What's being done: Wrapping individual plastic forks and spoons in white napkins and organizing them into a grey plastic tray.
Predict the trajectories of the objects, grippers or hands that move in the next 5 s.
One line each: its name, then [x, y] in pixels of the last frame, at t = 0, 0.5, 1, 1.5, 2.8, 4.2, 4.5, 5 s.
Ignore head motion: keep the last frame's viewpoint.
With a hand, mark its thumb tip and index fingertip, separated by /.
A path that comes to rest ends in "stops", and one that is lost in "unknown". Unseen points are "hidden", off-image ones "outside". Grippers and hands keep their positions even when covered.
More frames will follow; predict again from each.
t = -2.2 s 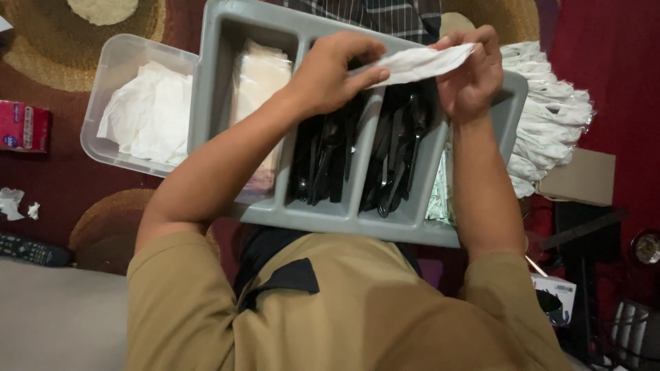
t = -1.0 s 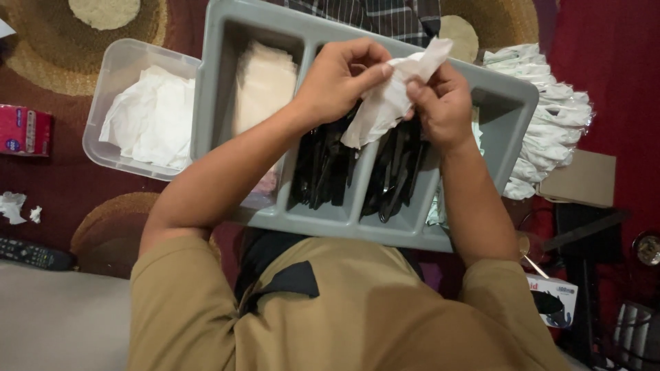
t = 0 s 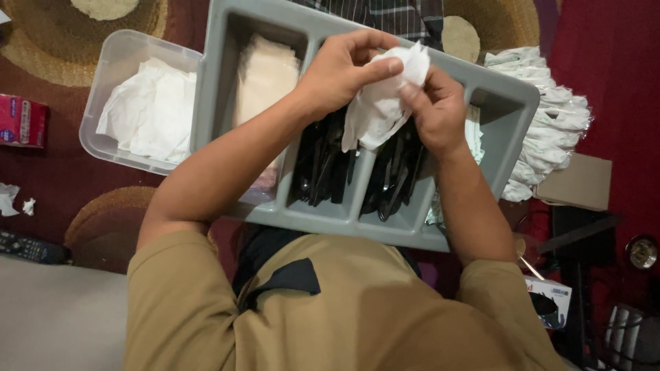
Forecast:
white paper napkin: [384, 99] [404, 79] [440, 69] [462, 68] [437, 63] [450, 65] [455, 73] [422, 65]
black plastic fork: hidden hidden hidden hidden [426, 82] [428, 90] [428, 91] [407, 90]
left hand: [398, 64]/[399, 48] [381, 33]/[382, 11] [390, 76]/[389, 77] [325, 106]/[333, 115] [423, 112]/[413, 79] [400, 115]/[387, 105] [395, 118]/[380, 117] [401, 103]/[395, 97]
right hand: [405, 87]/[401, 68] [431, 74]/[433, 50] [500, 45]/[486, 24] [527, 49]/[509, 15] [424, 82]/[451, 45] [467, 60]/[487, 38] [490, 55]/[495, 34] [423, 81]/[419, 63]

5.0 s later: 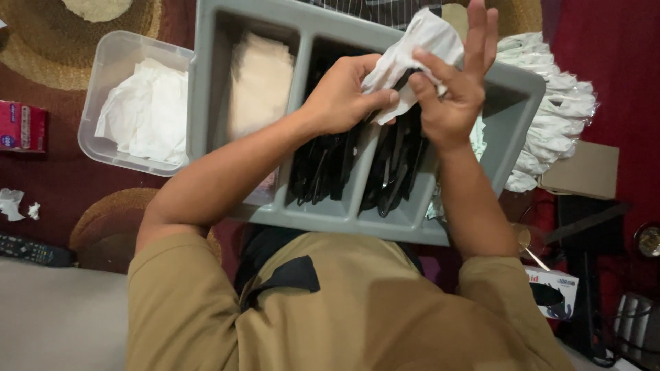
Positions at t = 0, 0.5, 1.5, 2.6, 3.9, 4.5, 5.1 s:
white paper napkin: [415, 57] [415, 41] [410, 46] [389, 71] [375, 71] [374, 71] [359, 55]
black plastic fork: [400, 82] [392, 78] [389, 96] [373, 121] hidden [366, 111] [361, 83]
left hand: [395, 96]/[389, 90] [399, 80]/[400, 64] [392, 68]/[383, 32] [383, 63]/[380, 57] [384, 56]/[372, 44] [373, 44]/[367, 41] [348, 17]/[341, 17]
right hand: [417, 73]/[412, 55] [457, 77]/[456, 44] [404, 86]/[403, 67] [378, 104]/[379, 91] [382, 97]/[430, 42] [390, 95]/[423, 33] [383, 93]/[378, 93]

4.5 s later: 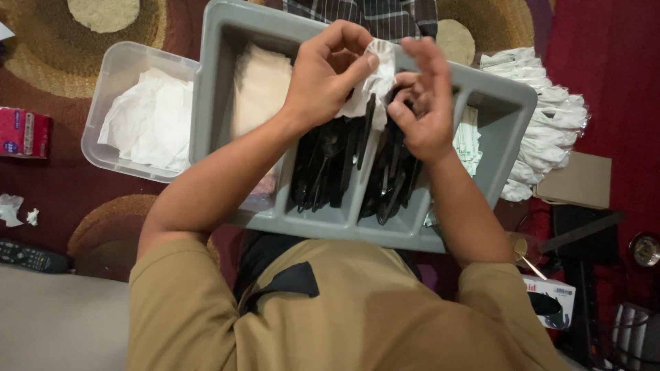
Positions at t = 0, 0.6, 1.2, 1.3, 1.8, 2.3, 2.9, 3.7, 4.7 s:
white paper napkin: [375, 80] [361, 65] [358, 65] [359, 64] [357, 71] [357, 78] [366, 74] [409, 45] [410, 43]
black plastic fork: [368, 118] [363, 92] [358, 81] [359, 81] [361, 79] hidden hidden hidden hidden
left hand: [375, 55]/[370, 52] [352, 29]/[344, 29] [338, 25]/[336, 23] [337, 24]/[335, 22] [346, 32]/[343, 31] [356, 41]/[353, 39] [364, 50]/[359, 38] [384, 80]/[381, 78] [388, 95]/[394, 91]
right hand: [391, 103]/[422, 45] [383, 102]/[379, 102] [378, 105]/[376, 109] [379, 104]/[378, 114] [362, 118]/[384, 131] [355, 129]/[366, 80] [354, 131]/[372, 75] [376, 101]/[408, 50] [381, 105]/[407, 54]

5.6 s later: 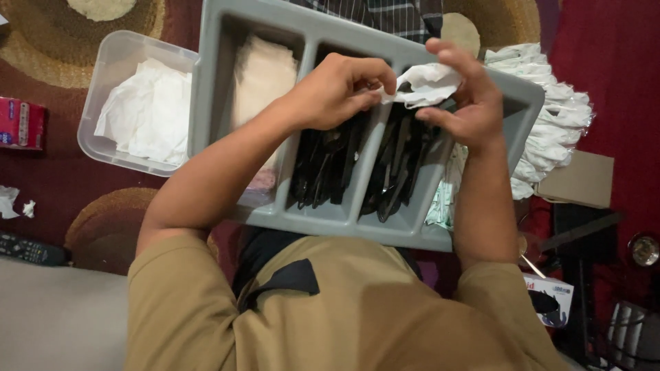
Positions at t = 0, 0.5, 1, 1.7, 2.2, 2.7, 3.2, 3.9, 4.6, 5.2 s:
white paper napkin: [423, 85] [415, 96] [410, 100] [420, 89] [423, 92] [420, 94] [412, 92] [410, 87] [396, 76] [403, 99]
left hand: [380, 96]/[387, 96] [371, 105]/[390, 97] [370, 104]/[393, 100] [375, 86]/[392, 80] [385, 91]/[401, 83] [392, 94]/[396, 92] [378, 83]/[389, 72] [376, 71]/[383, 63] unknown
right hand: [419, 117]/[442, 55] [409, 120]/[416, 74] [406, 116]/[412, 100] [413, 94]/[417, 76] [424, 92]/[430, 88] [429, 89]/[440, 84] [423, 94]/[419, 86] [429, 92]/[422, 76] [424, 83]/[419, 70] [420, 100]/[416, 91]

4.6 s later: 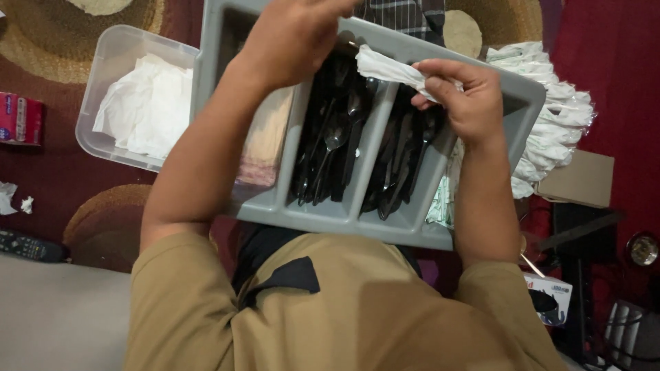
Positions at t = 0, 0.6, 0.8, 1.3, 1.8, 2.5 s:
white paper napkin: [397, 72] [405, 95] [415, 96] [427, 110] [444, 96] [464, 33]
right hand: [425, 80]/[421, 67] [421, 96]/[417, 87] [424, 96]/[418, 84] [437, 113]/[423, 103] [477, 96]/[443, 68] [426, 120]/[428, 48]

